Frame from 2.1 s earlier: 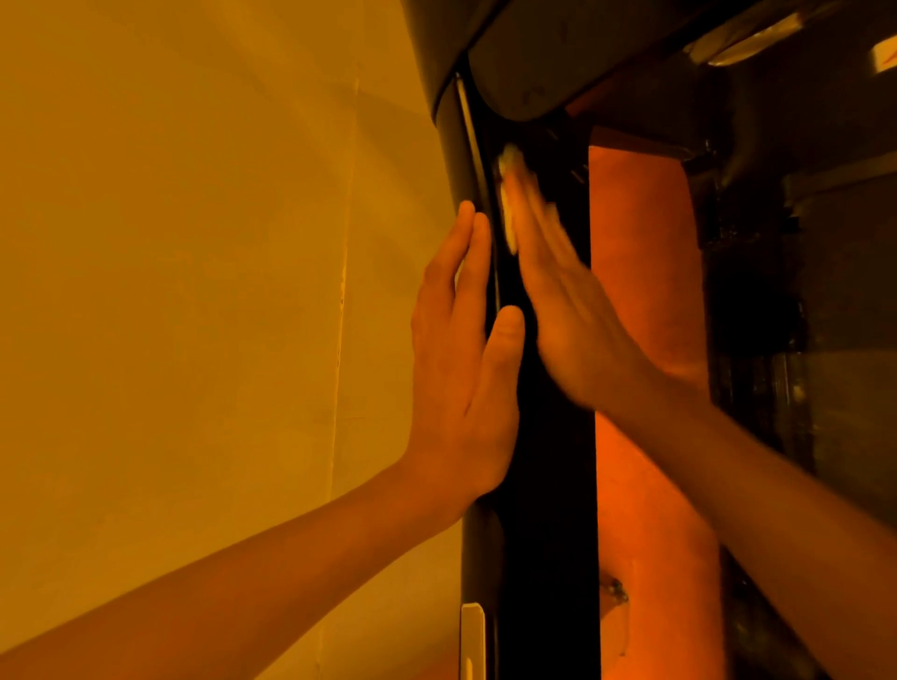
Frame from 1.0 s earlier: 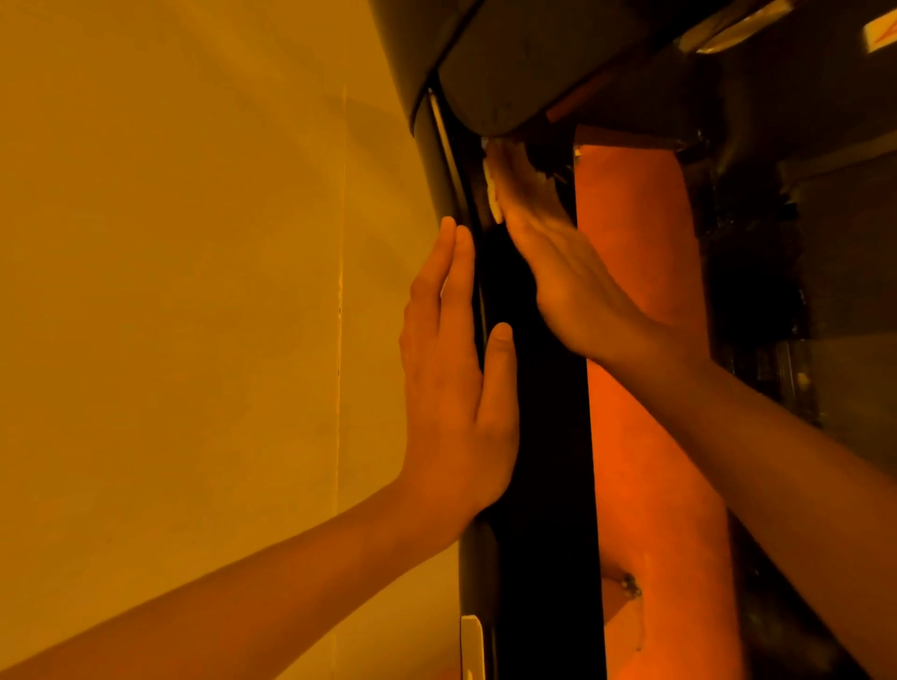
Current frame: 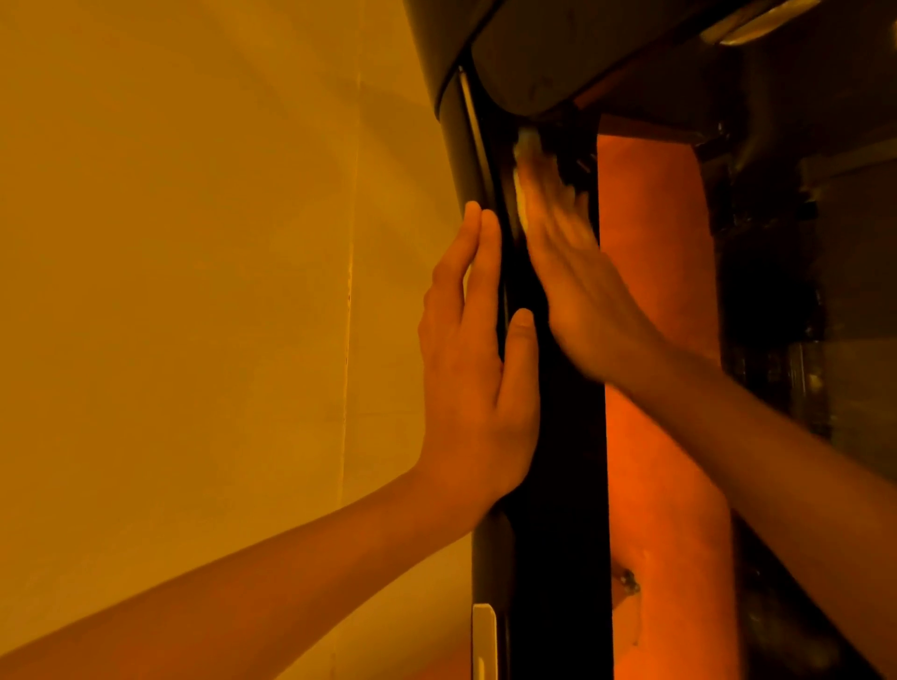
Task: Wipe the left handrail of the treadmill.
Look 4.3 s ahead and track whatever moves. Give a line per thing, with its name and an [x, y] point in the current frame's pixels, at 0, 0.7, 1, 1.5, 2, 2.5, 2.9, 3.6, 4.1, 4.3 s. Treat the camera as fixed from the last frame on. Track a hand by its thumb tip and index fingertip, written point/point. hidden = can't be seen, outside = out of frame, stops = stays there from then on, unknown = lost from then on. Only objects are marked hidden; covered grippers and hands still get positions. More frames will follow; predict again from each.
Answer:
small white wipe: [523, 182] [523, 164] [561, 317] [561, 340] [574, 349] [580, 330] [583, 144] [560, 313] [544, 312] [513, 156]
right hand: [531, 221]/[525, 159] [526, 184]/[527, 125] [557, 379]/[556, 306] [559, 412]/[553, 334] [563, 427]/[563, 351] [563, 400]/[571, 329] [578, 181]/[584, 136] [554, 387]/[552, 312] [549, 389]/[537, 307] [527, 172]/[520, 121]

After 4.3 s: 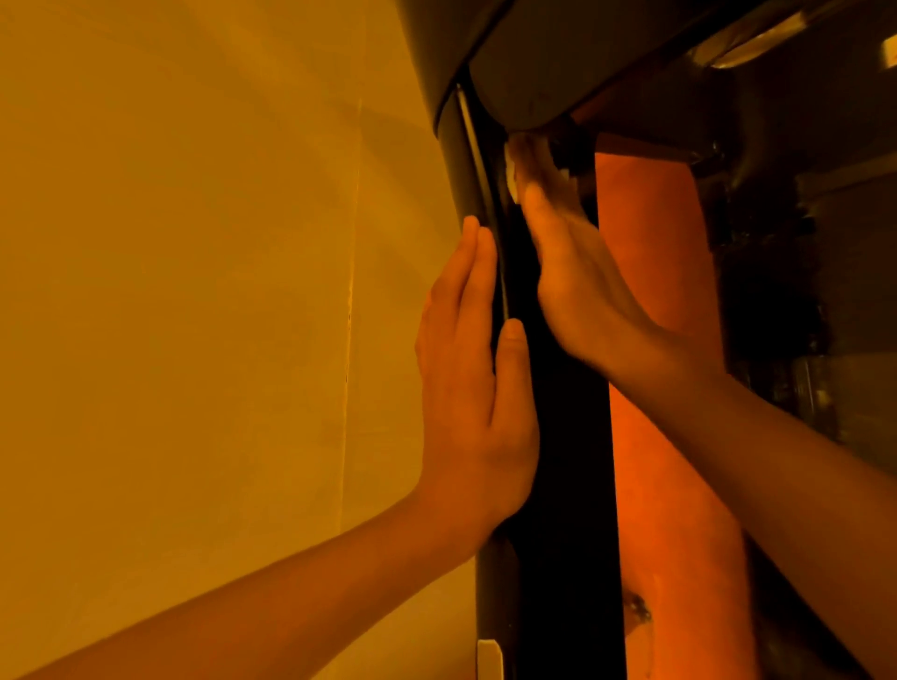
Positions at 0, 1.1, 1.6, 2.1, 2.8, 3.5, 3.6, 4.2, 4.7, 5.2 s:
small white wipe: [513, 174] [538, 282] [558, 263] [574, 241] [586, 344] [576, 216] [578, 262] [582, 291] [581, 268] [586, 359]
left hand: [505, 320]/[476, 249] [508, 321]/[478, 245] [507, 323]/[477, 247] [513, 322]/[476, 246] [511, 322]/[476, 250] [513, 319]/[476, 247] [509, 320]/[473, 247] [508, 322]/[475, 250] [509, 320]/[477, 249] [569, 501]/[513, 385]
right hand: [528, 189]/[519, 140] [550, 368]/[535, 289] [563, 329]/[553, 265] [569, 284]/[566, 230] [573, 401]/[583, 331] [570, 246]/[582, 205] [566, 313]/[579, 257] [573, 348]/[585, 287] [580, 313]/[583, 262] [591, 416]/[589, 344]

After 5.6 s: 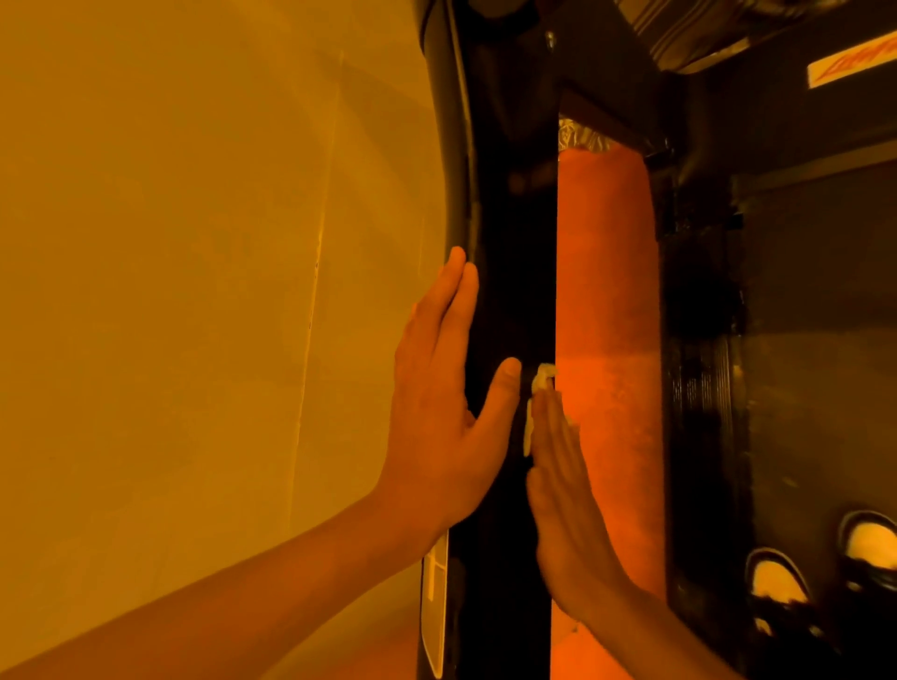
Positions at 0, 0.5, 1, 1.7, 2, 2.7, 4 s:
small white wipe: [540, 393] [532, 335] [516, 319] [503, 249] [495, 263] [504, 284] [524, 167]
left hand: [505, 350]/[465, 272] [498, 349]/[463, 272] [488, 342]/[466, 273] [474, 330]/[462, 271] [473, 330]/[465, 271] [473, 329]/[465, 269] [483, 351]/[467, 270]
right hand: [530, 461]/[536, 386] [519, 400]/[525, 333] [510, 402]/[510, 326] [499, 309]/[502, 244] [495, 338]/[495, 268] [503, 342]/[502, 272] [518, 208]/[525, 163]

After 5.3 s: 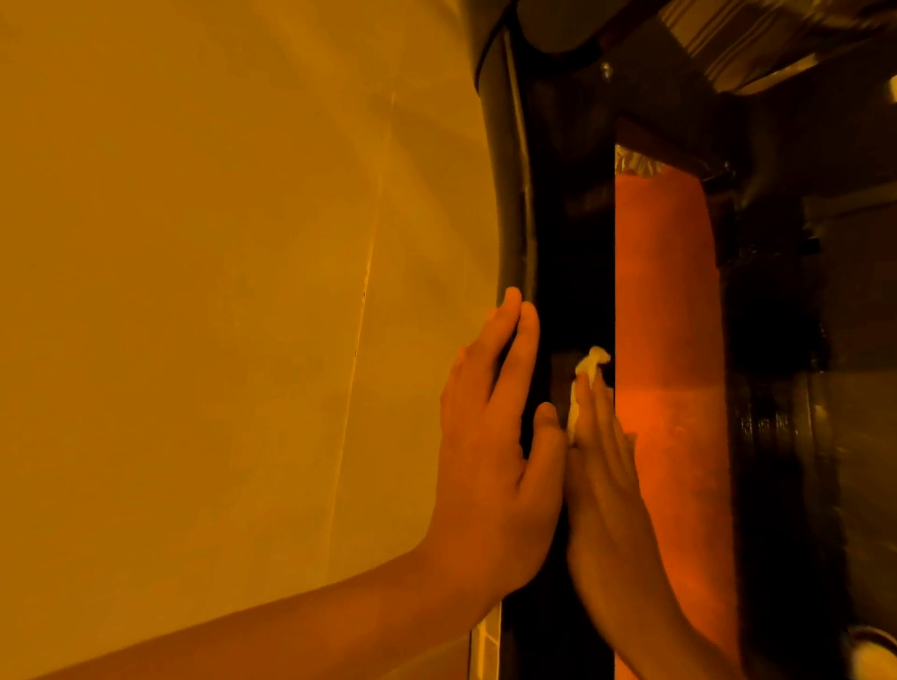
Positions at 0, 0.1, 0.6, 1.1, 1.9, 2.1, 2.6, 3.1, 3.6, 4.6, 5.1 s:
small white wipe: [584, 381] [585, 381] [591, 421] [603, 462] [595, 252] [601, 439] [598, 428] [601, 424] [594, 373] [596, 406] [596, 480]
left hand: [544, 397]/[523, 310] [543, 397]/[524, 310] [542, 398]/[522, 307] [538, 396]/[518, 307] [530, 398]/[521, 310] [533, 394]/[517, 307] [534, 393]/[519, 306] [530, 392]/[515, 306] [540, 398]/[517, 306] [547, 652]/[503, 532] [532, 644]/[501, 533]
right hand: [562, 445]/[576, 368] [566, 441]/[578, 362] [575, 488]/[588, 404] [576, 538]/[600, 452] [587, 297]/[597, 249] [578, 515]/[590, 432] [579, 497]/[588, 423] [585, 489]/[596, 411] [579, 429]/[590, 360] [589, 457]/[602, 396] [588, 532]/[597, 459]

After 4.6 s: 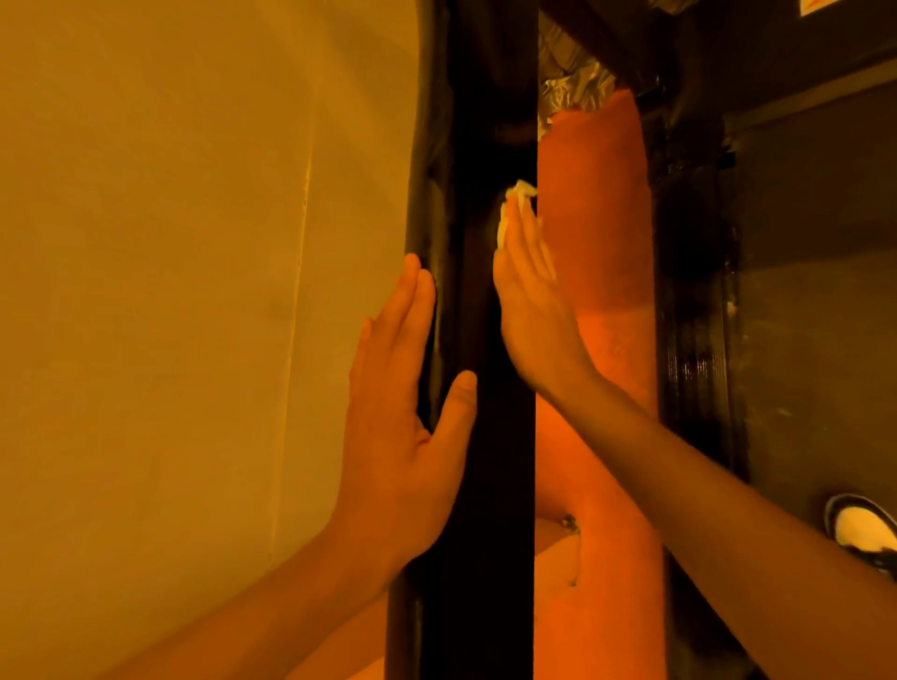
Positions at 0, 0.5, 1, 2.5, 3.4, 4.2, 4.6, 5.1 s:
small white wipe: [514, 205] [513, 260] [508, 296] [487, 374] [459, 371] [496, 199] [499, 268] [503, 275]
left hand: [462, 366]/[422, 277] [448, 360]/[421, 280] [448, 360]/[421, 280] [436, 359]/[424, 280] [416, 360]/[416, 284] [444, 357]/[423, 282] [443, 356]/[419, 284] [437, 358]/[417, 283]
right hand: [509, 253]/[521, 199] [505, 304]/[515, 246] [500, 346]/[511, 280] [469, 449]/[484, 358] [440, 467]/[431, 369] [488, 247]/[497, 189] [482, 315]/[496, 250] [482, 324]/[496, 261]

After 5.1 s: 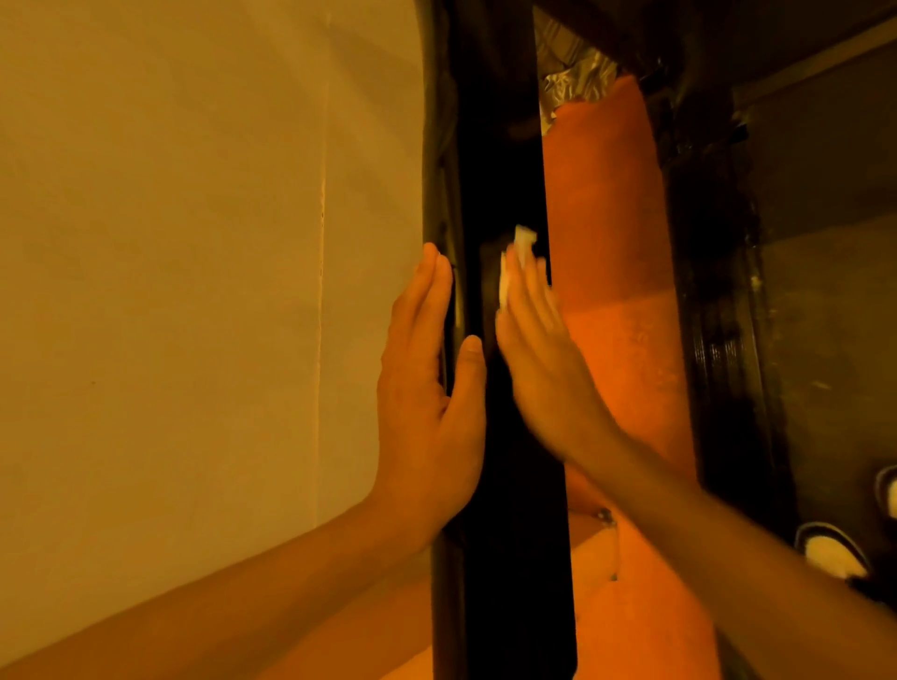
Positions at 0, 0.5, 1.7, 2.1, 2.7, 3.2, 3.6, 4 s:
small white wipe: [517, 255] [533, 292] [474, 253] [496, 216] [524, 274] [533, 295] [529, 237] [537, 394]
left hand: [460, 335]/[437, 267] [464, 337]/[435, 265] [434, 324]/[437, 267] [464, 336]/[440, 267] [477, 348]/[439, 264] stops
right hand: [500, 302]/[510, 243] [518, 338]/[523, 275] [465, 315]/[460, 244] [495, 255]/[502, 194] [513, 327]/[523, 263] [519, 340]/[526, 277] [524, 278]/[534, 221] [520, 442]/[529, 369]

